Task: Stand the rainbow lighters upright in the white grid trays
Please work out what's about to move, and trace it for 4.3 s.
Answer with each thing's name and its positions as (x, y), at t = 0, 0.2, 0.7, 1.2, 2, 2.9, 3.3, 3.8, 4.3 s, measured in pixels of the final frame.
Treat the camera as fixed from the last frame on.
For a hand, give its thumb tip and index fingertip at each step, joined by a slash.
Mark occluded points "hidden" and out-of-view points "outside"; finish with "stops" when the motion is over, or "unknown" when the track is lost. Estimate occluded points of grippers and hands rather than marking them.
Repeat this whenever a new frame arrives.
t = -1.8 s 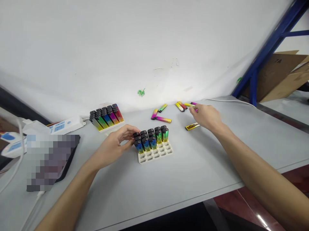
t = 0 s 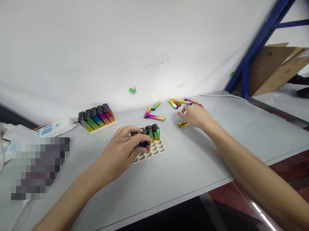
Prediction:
gold-yellow lighter: (183, 124) (183, 124) (181, 124) (173, 112) (167, 119) (171, 117) (170, 118) (150, 107) (115, 145)
left hand: (144, 146)/(149, 142) (144, 147)/(150, 142) (132, 138)/(132, 125) (139, 152)/(131, 138) (138, 149)/(134, 144) (139, 151)/(134, 141) (140, 150)/(134, 144) (139, 151)/(133, 142) (139, 151)/(133, 141)
right hand: (179, 113)/(182, 116) (183, 117)/(184, 120) (180, 120)/(188, 119) (171, 114)/(170, 114) (161, 114)/(167, 120) (169, 110)/(174, 122) (168, 112)/(174, 123) (152, 105)/(157, 111) (122, 137)/(125, 138)

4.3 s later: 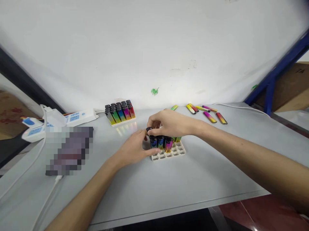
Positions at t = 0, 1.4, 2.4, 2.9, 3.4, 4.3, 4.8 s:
magenta and yellow lighter: hidden (181, 117) (192, 118) (195, 120) (193, 120) (157, 142) (156, 144)
left hand: (160, 149)/(153, 138) (161, 154)/(154, 141) (158, 162)/(156, 140) (159, 161)/(157, 140) unknown
right hand: (149, 132)/(151, 133) (179, 121)/(180, 117) (190, 110)/(189, 119) (193, 111)/(196, 123) (193, 110)/(193, 122) (154, 144)/(157, 140) (153, 140)/(156, 138)

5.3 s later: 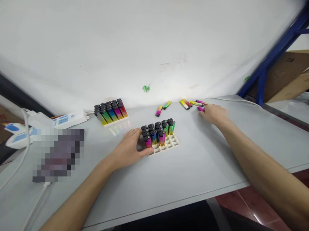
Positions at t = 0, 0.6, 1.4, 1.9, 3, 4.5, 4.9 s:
magenta and yellow lighter: (202, 110) (183, 112) (185, 115) (184, 114) (154, 138) (153, 141) (153, 141)
green and yellow lighter: (167, 105) (167, 105) (167, 105) (167, 105) (167, 105) (166, 109) (179, 114)
left hand: (154, 149)/(147, 140) (152, 148)/(147, 137) (153, 148)/(147, 136) (153, 148)/(147, 135) (154, 150)/(149, 138) (157, 146)/(151, 128) (157, 146)/(150, 128)
right hand: (200, 111)/(204, 114) (180, 105)/(177, 112) (182, 105)/(186, 119) (182, 105)/(184, 119) (154, 140)/(153, 135) (172, 110)/(167, 108) (179, 117)/(177, 114)

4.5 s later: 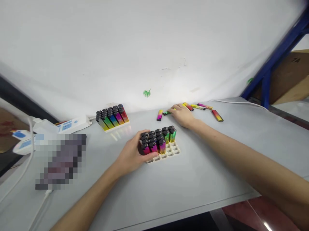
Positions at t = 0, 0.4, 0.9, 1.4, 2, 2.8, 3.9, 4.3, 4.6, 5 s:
green and yellow lighter: (167, 113) (181, 118) (179, 122) (182, 121) (182, 122) (181, 121) (168, 140) stops
red and yellow lighter: (217, 116) (217, 116) (217, 116) (217, 116) (217, 116) (217, 116) (217, 116) (216, 114) (215, 112) (203, 106)
right hand: (173, 114)/(168, 112) (179, 121)/(178, 118) (177, 114)/(177, 124) (179, 112)/(179, 125) (179, 114)/(184, 126) (180, 111)/(177, 123) (168, 140)/(168, 136) (195, 108)/(192, 110) (210, 112)/(216, 114) (202, 107)/(201, 109)

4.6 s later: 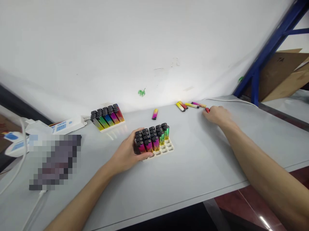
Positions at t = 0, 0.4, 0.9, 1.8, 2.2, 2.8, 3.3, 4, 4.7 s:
red and yellow lighter: (208, 110) (197, 104) (178, 116) (180, 119) (179, 120) (178, 119) (177, 119) (177, 126) (168, 134)
right hand: (204, 110)/(210, 111) (195, 105)/(194, 107) (177, 109)/(173, 118) (178, 114)/(183, 123) (176, 112)/(182, 124) (177, 113)/(181, 124) (173, 116)/(169, 119) (178, 126)/(172, 122) (170, 135)/(171, 128)

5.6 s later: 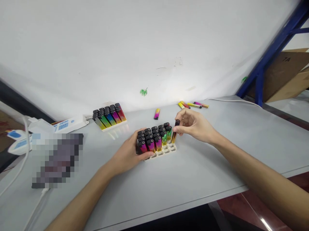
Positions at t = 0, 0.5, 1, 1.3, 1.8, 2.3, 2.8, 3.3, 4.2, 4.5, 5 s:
purple and yellow lighter: (201, 104) (201, 104) (201, 105) (202, 106) (202, 105) (181, 121) (181, 121) (181, 121) (169, 138) (167, 140) (165, 141)
right hand: (173, 130)/(178, 121) (168, 135)/(176, 129) (195, 110)/(195, 106) (206, 110)/(205, 107) (198, 110)/(197, 108) (178, 114)/(185, 127) (177, 112)/(184, 127) (178, 112)/(182, 126) (169, 141)/(171, 134) (166, 142)/(167, 135) (166, 139)/(167, 132)

